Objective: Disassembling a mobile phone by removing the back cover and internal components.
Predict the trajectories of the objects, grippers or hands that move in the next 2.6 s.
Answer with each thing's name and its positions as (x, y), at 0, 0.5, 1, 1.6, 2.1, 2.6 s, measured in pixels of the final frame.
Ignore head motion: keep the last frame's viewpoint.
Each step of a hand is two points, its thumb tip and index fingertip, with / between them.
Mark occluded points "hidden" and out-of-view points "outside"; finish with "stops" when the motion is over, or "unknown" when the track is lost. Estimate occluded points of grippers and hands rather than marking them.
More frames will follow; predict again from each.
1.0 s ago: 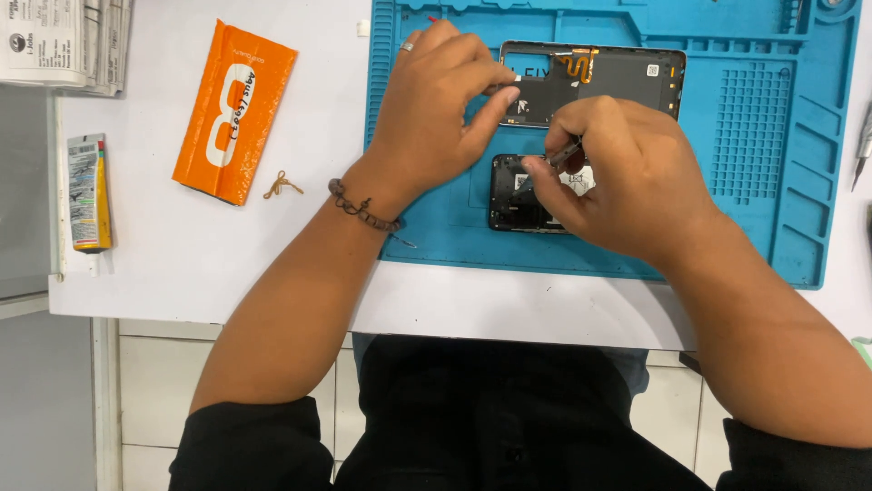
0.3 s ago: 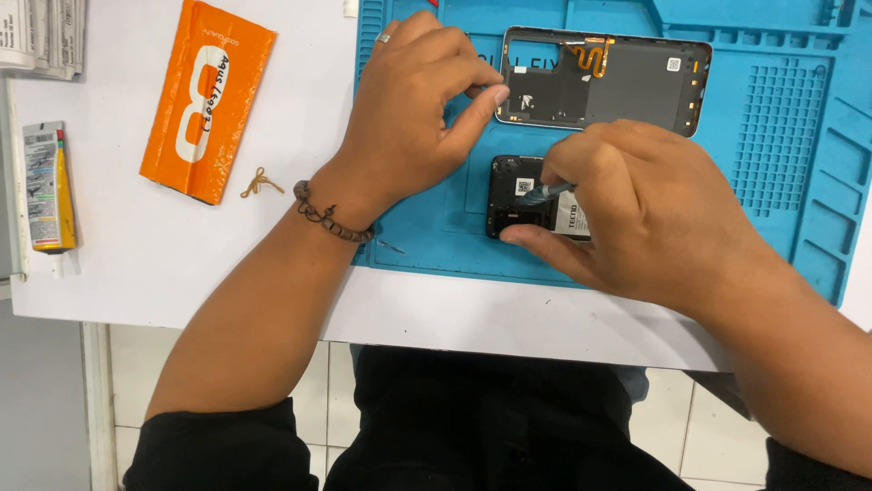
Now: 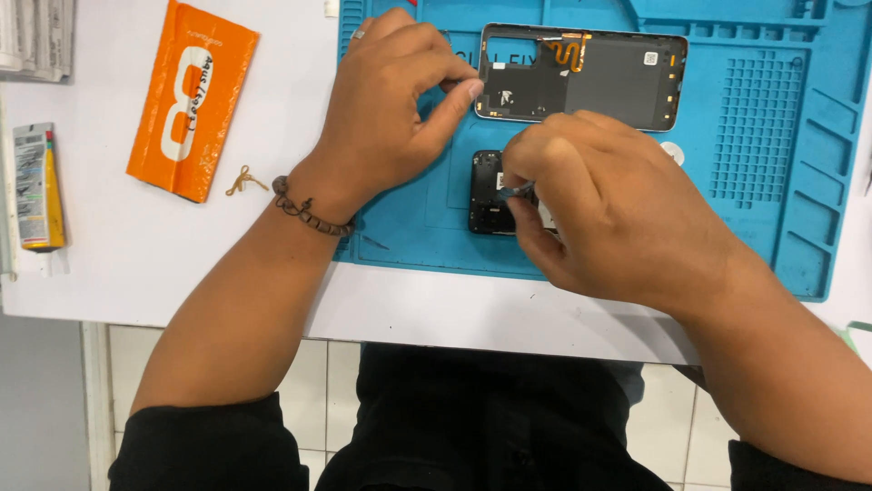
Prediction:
precision screwdriver: (516, 192) (523, 187) (520, 190) (538, 169) (655, 86) (570, 176)
left hand: (472, 84)/(468, 90) (478, 88)/(470, 94) (486, 93)/(476, 97) (485, 130)/(495, 123) (519, 127)/(510, 131) (510, 95)/(503, 90)
right hand: (517, 186)/(521, 181) (521, 191)/(525, 169) (530, 191)/(518, 176) (528, 178)/(547, 149) (615, 93)/(696, 63) (560, 186)/(574, 152)

